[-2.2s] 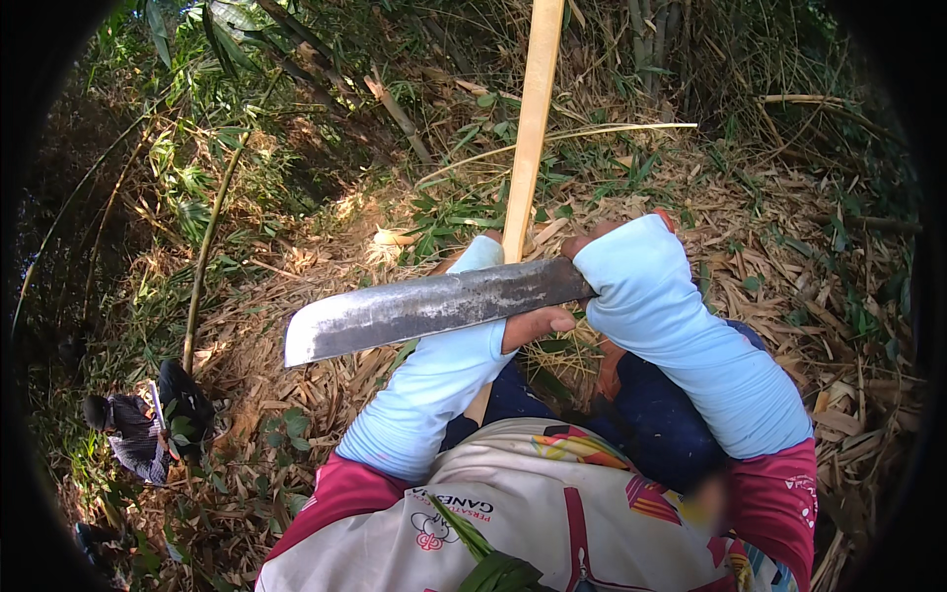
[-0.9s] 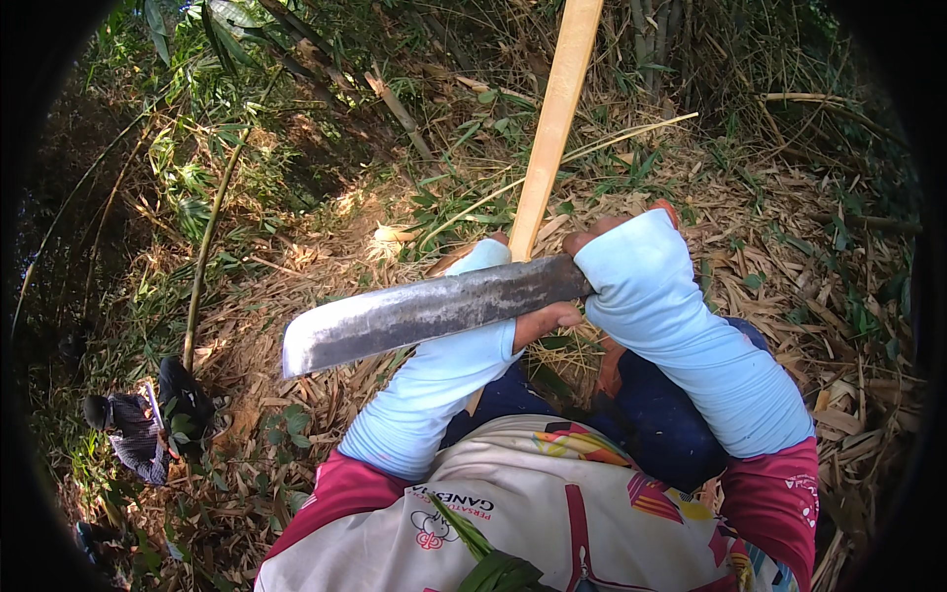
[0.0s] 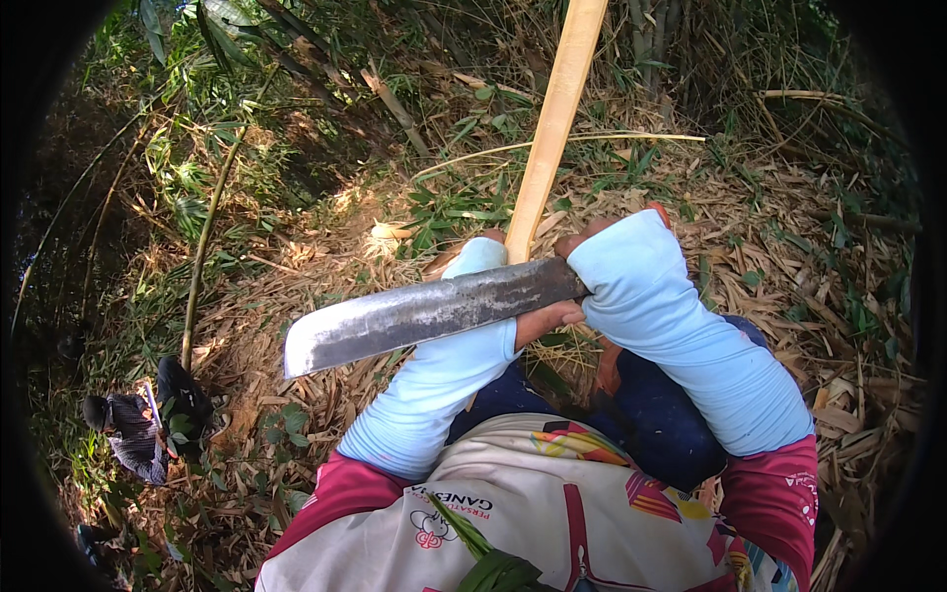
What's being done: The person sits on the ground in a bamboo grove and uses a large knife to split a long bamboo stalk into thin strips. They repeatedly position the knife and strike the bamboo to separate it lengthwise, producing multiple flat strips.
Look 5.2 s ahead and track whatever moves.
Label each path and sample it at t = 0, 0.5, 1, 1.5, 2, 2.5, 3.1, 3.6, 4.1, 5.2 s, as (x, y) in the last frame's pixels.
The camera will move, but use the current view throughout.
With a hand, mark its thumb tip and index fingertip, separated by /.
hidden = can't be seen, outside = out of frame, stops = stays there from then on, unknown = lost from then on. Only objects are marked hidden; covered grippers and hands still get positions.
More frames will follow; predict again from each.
large steel machete: (459, 303) (460, 288) (456, 301) (457, 300) (457, 303) (455, 307) (461, 264) (503, 136) (672, 53) (454, 284)
long flat bamboo strip: (540, 175) (549, 171) (545, 176) (557, 176) (553, 176) (561, 178) (549, 172) (549, 216) (529, 246) (525, 195)
left hand: (577, 314)/(527, 270) (583, 302)/(539, 272) (581, 311)/(527, 266) (572, 310)/(529, 255) (574, 310)/(525, 264) (570, 313)/(533, 263) (580, 279)/(543, 246) (566, 318)/(515, 297) (513, 357)/(483, 325) (533, 282)/(521, 225)
right hand: (578, 278)/(574, 263) (575, 277)/(578, 248) (568, 287)/(568, 266) (571, 280)/(572, 258) (566, 293)/(571, 263) (566, 295)/(570, 262) (590, 310)/(578, 230) (634, 196)/(626, 180) (692, 134)/(708, 123) (581, 280)/(573, 261)

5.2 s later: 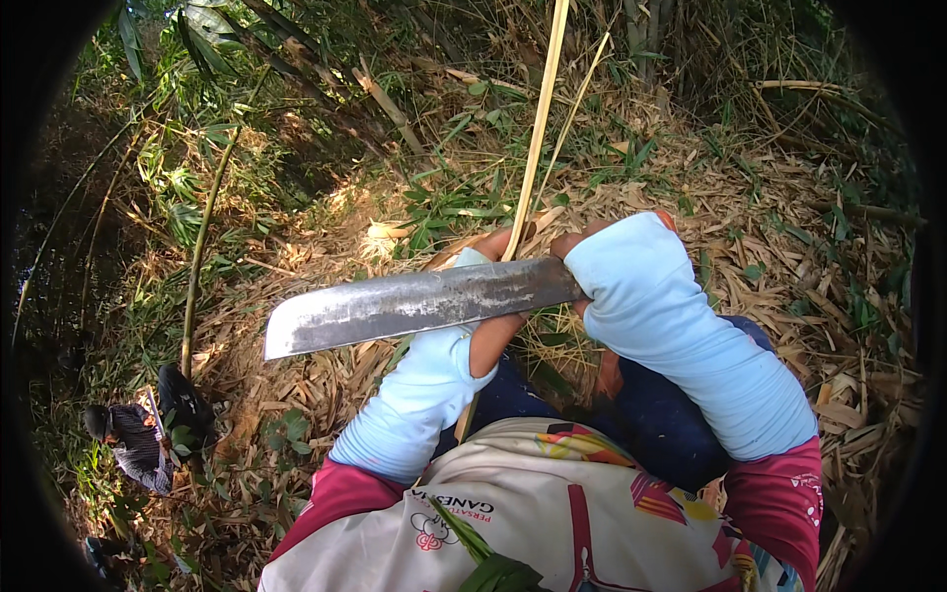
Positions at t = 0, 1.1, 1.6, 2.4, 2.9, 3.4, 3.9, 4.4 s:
large steel machete: (451, 296) (444, 322) (445, 324) (450, 330) (458, 300) (456, 306) (462, 296) (476, 270)
long flat bamboo strip: (524, 200) (523, 200) (530, 206) (537, 204) (531, 206) (533, 209) (542, 206) (550, 204)
left hand: (533, 293)/(520, 231) (570, 334)/(505, 231) (576, 339)/(513, 252) (576, 343)/(523, 280) (544, 319)/(528, 256) (544, 317)/(530, 268) (549, 308)/(525, 266) (537, 324)/(516, 288)
right hand: (584, 289)/(575, 269) (568, 288)/(563, 274) (567, 288)/(561, 271) (568, 285)/(566, 263) (584, 275)/(573, 263) (579, 277)/(571, 260) (587, 259)/(584, 247) (611, 250)/(599, 229)

